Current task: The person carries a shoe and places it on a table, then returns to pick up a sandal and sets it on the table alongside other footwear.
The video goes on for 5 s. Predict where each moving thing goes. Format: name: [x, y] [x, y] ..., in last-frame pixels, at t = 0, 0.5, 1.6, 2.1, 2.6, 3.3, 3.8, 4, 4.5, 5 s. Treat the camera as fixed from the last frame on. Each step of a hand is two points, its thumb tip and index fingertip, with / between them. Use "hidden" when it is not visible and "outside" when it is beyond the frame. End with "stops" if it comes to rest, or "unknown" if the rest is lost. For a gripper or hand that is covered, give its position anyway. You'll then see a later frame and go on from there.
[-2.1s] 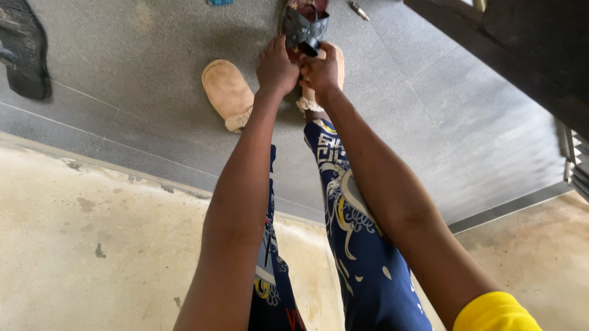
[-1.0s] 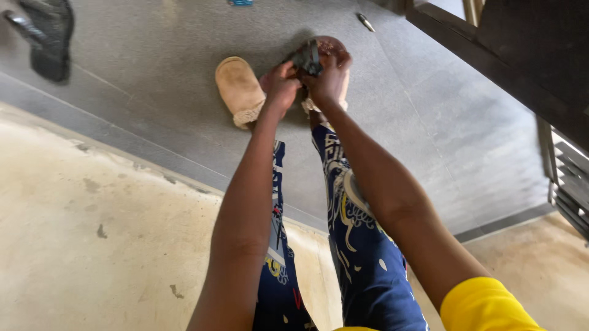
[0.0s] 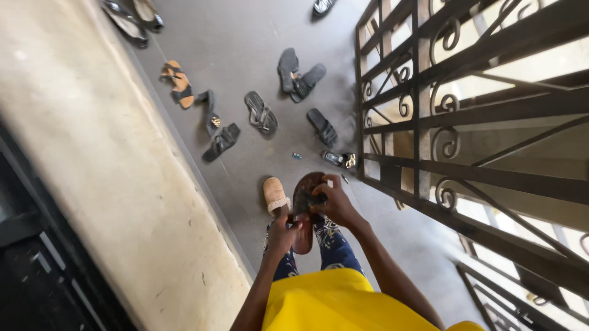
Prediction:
maroon sandal with black straps: [306, 208] [284, 216] [226, 167] [168, 44] outside outside outside outside outside outside
left hand: [299, 227]/[293, 218] [282, 237]/[281, 226] [241, 237]/[225, 176] [209, 122]/[178, 77] [202, 72]/[170, 34] outside outside outside outside outside
right hand: [312, 212]/[315, 196] [304, 267]/[306, 237] [249, 221]/[252, 184] [213, 108]/[210, 65] [212, 69]/[205, 24] outside outside outside outside outside

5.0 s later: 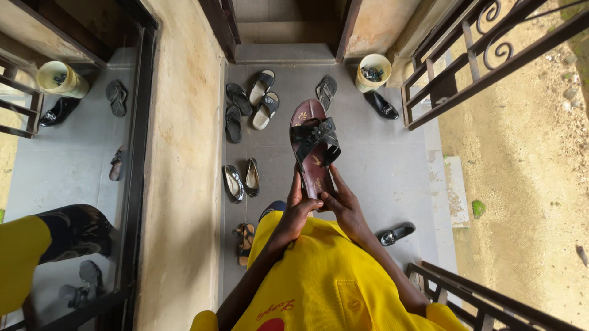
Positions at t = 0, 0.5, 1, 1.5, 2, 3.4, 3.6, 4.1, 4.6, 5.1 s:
maroon sandal with black straps: [314, 149] [312, 106] [292, 38] [276, 8] outside outside outside outside outside outside
left hand: [318, 203]/[302, 163] [312, 155]/[298, 121] [291, 83]/[279, 54] [276, 49]/[263, 22] [284, 5]/outside outside outside outside outside outside
right hand: [324, 197]/[329, 169] [319, 148]/[326, 124] [297, 76]/[306, 58] [283, 42]/[291, 28] outside outside outside outside outside outside

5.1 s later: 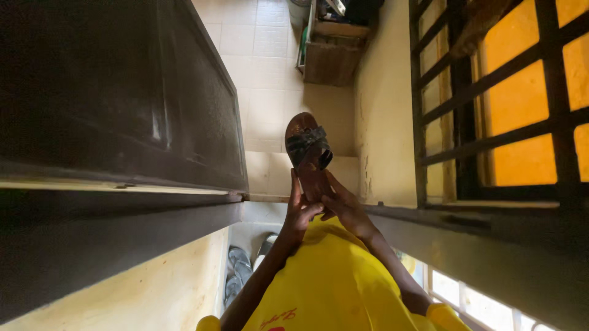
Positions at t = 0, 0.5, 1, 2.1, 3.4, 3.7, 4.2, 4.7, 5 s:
maroon sandal with black straps: [307, 154] [295, 121] [277, 100] [295, 62] [248, 27] [245, 23] [262, 15] outside outside
left hand: [318, 205]/[295, 171] [309, 169]/[280, 137] [285, 150]/[263, 117] [296, 96]/[284, 75] [249, 53]/[238, 40] [247, 46]/[235, 33] [260, 35]/[253, 24] [280, 6]/outside outside
right hand: [325, 199]/[327, 173] [315, 161]/[315, 136] [291, 145]/[296, 122] [300, 91]/[304, 76] [257, 57]/[262, 43] [253, 49]/[258, 39] [266, 42]/[271, 30] [285, 14]/[289, 9] [270, 2]/outside

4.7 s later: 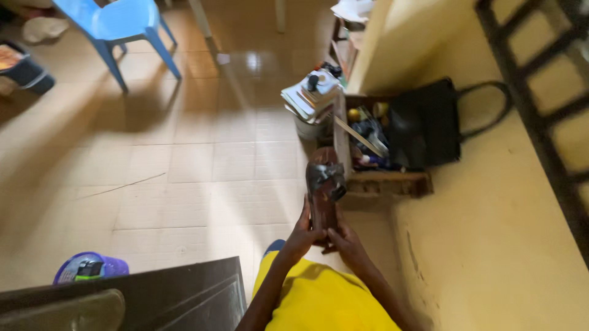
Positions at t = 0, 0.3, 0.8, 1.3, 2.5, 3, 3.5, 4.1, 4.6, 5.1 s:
maroon sandal with black straps: [324, 188] [289, 176] [268, 112] [245, 96] outside outside outside outside outside outside
left hand: [324, 231]/[308, 194] [296, 215]/[276, 188] [273, 144]/[255, 125] [253, 120]/[236, 110] [219, 21]/[206, 11] outside outside outside outside outside
right hand: [329, 230]/[331, 211] [302, 215]/[304, 193] [279, 145]/[284, 128] [260, 121]/[262, 108] [223, 14]/[227, 16] outside outside outside outside outside

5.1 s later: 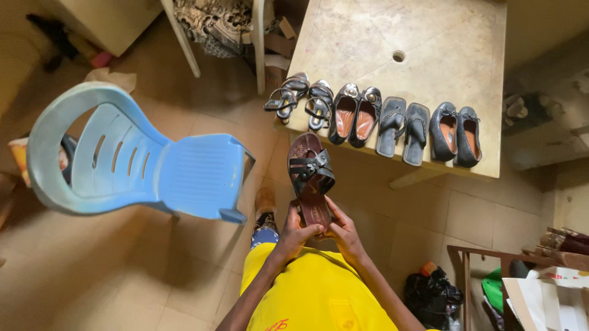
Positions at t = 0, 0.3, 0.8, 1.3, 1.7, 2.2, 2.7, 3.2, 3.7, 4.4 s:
maroon sandal with black straps: [311, 179] [296, 133] [266, 96] [269, 60] [286, 49] [288, 21] [297, 26] [305, 28] [306, 25] [303, 35]
left hand: [319, 226]/[308, 201] [295, 178]/[289, 153] [266, 139]/[268, 127] [265, 98]/[265, 82] [278, 81]/[279, 70] [276, 47]/[280, 44] [287, 46]/[291, 43] [293, 52]/[294, 47] [294, 46]/[293, 39] [314, 59]/[317, 60]
right hand: [326, 225]/[324, 197] [303, 179]/[304, 155] [270, 139]/[274, 124] [273, 107]/[278, 92] [286, 92]/[292, 81] [281, 52]/[290, 50] [291, 51]/[300, 52] [294, 52]/[308, 51] [299, 51]/[308, 55] [303, 95]/[314, 94]

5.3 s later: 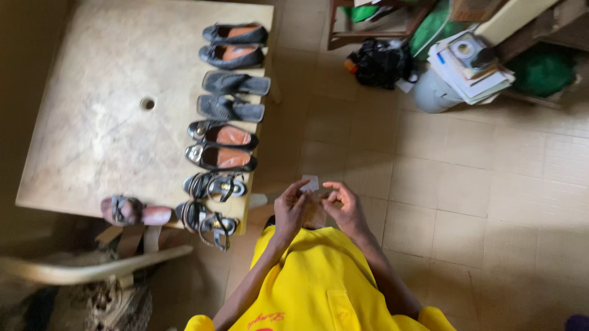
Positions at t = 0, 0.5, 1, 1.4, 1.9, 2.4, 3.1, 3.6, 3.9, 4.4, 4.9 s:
left hand: [309, 192]/[311, 185] [326, 177]/[334, 165] [317, 180]/[324, 169] [351, 154]/[347, 123] [452, 135]/[454, 130] [521, 150]/[522, 145] [572, 116]/outside outside outside outside outside
right hand: [324, 206]/[325, 188] [336, 195]/[344, 168] [330, 186]/[327, 176] [360, 161]/[364, 145] [457, 163]/[479, 150] [529, 160]/[524, 154] [565, 118]/outside outside outside outside outside

